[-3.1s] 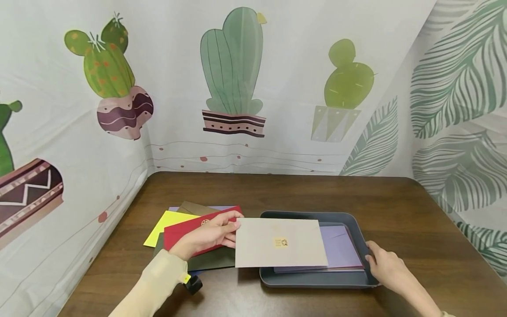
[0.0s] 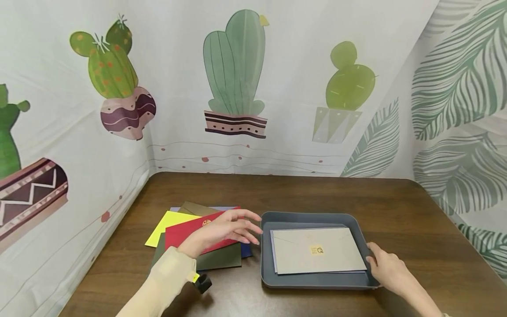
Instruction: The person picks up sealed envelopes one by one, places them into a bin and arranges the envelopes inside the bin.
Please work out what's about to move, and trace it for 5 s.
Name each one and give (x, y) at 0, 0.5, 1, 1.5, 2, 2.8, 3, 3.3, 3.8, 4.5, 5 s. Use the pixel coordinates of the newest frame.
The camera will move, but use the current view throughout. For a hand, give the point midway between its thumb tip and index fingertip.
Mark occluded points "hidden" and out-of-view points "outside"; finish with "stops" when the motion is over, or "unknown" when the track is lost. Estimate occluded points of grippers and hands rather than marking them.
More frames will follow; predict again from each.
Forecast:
red envelope with gold emblem: (205, 234) (205, 234) (207, 235) (207, 233) (204, 232) (207, 228) (207, 231) (206, 230) (210, 230) (217, 234) (222, 234)
left hand: (250, 222) (209, 218) (181, 233) (178, 234) (171, 235) (173, 222) (173, 222) (174, 221) (177, 221) (183, 223) (186, 223)

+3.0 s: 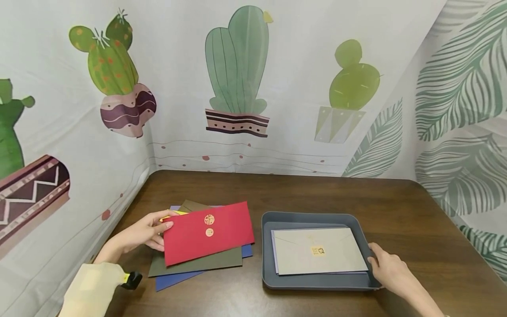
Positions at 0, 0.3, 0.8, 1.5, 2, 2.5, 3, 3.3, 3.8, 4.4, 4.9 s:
red envelope with gold emblem: (209, 232) (209, 232) (213, 233) (220, 237) (224, 237) (231, 237) (235, 238) (240, 237) (247, 238) (253, 240) (257, 241)
left hand: (173, 221) (174, 220) (177, 221) (184, 223) (186, 223) (194, 223) (198, 222) (203, 222) (210, 222) (215, 224) (221, 225)

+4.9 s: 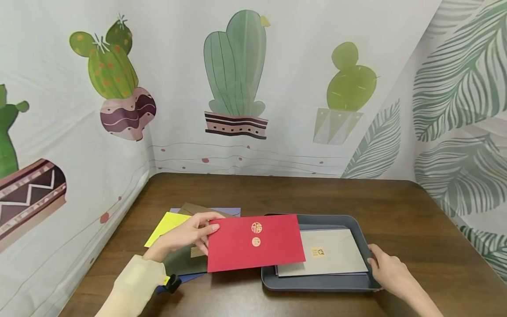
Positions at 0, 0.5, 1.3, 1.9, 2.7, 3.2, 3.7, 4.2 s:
red envelope with gold emblem: (256, 242) (262, 245) (269, 246) (275, 245) (282, 247) (287, 247) (291, 248) (296, 249)
left hand: (220, 226) (227, 227) (234, 230) (239, 229) (246, 229) (252, 229) (256, 231) (261, 230)

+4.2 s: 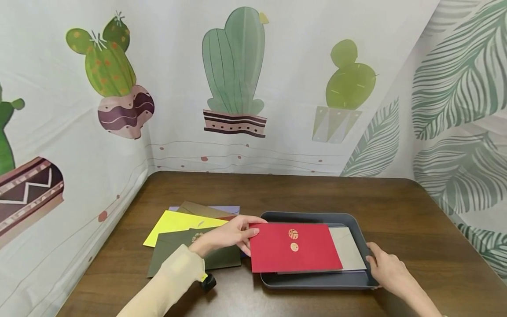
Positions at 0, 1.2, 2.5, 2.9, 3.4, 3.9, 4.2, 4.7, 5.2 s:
red envelope with gold emblem: (295, 247) (303, 248) (313, 246) (315, 246) stops
dark green envelope with gold seal: (210, 257) (210, 257) (210, 257) (210, 257) (210, 257) (210, 257) (210, 257) (210, 257) (190, 249)
left hand: (260, 228) (269, 229) (276, 228) (276, 229) (271, 228) (259, 224) (237, 216) (192, 224) (171, 242)

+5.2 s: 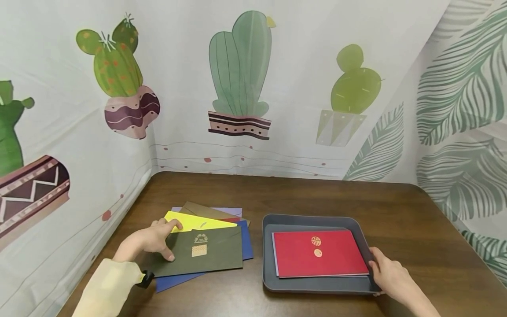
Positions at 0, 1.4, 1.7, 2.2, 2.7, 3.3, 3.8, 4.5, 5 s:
dark green envelope with gold seal: (199, 250) (198, 248) (197, 247) (194, 245) (193, 243) (195, 241) (200, 242) (208, 241) (215, 242)
left hand: (174, 243) (169, 237) (166, 232) (163, 225) (162, 224) (163, 223) (169, 223) (175, 224) (180, 224)

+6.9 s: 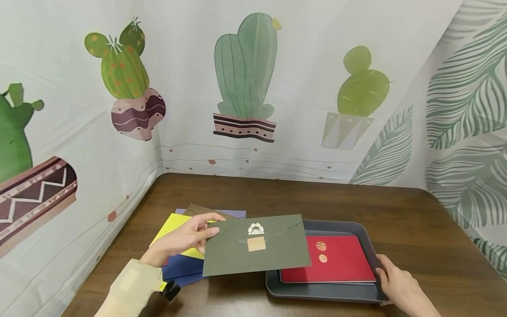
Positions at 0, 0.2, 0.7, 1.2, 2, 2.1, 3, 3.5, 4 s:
dark green envelope with gold seal: (257, 244) (262, 245) (271, 247) (277, 247) (289, 249) (290, 249) (298, 251) (304, 256) (313, 254)
left hand: (218, 226) (223, 226) (234, 226) (239, 226) (250, 227) (251, 227) (260, 226) (268, 227) (274, 229)

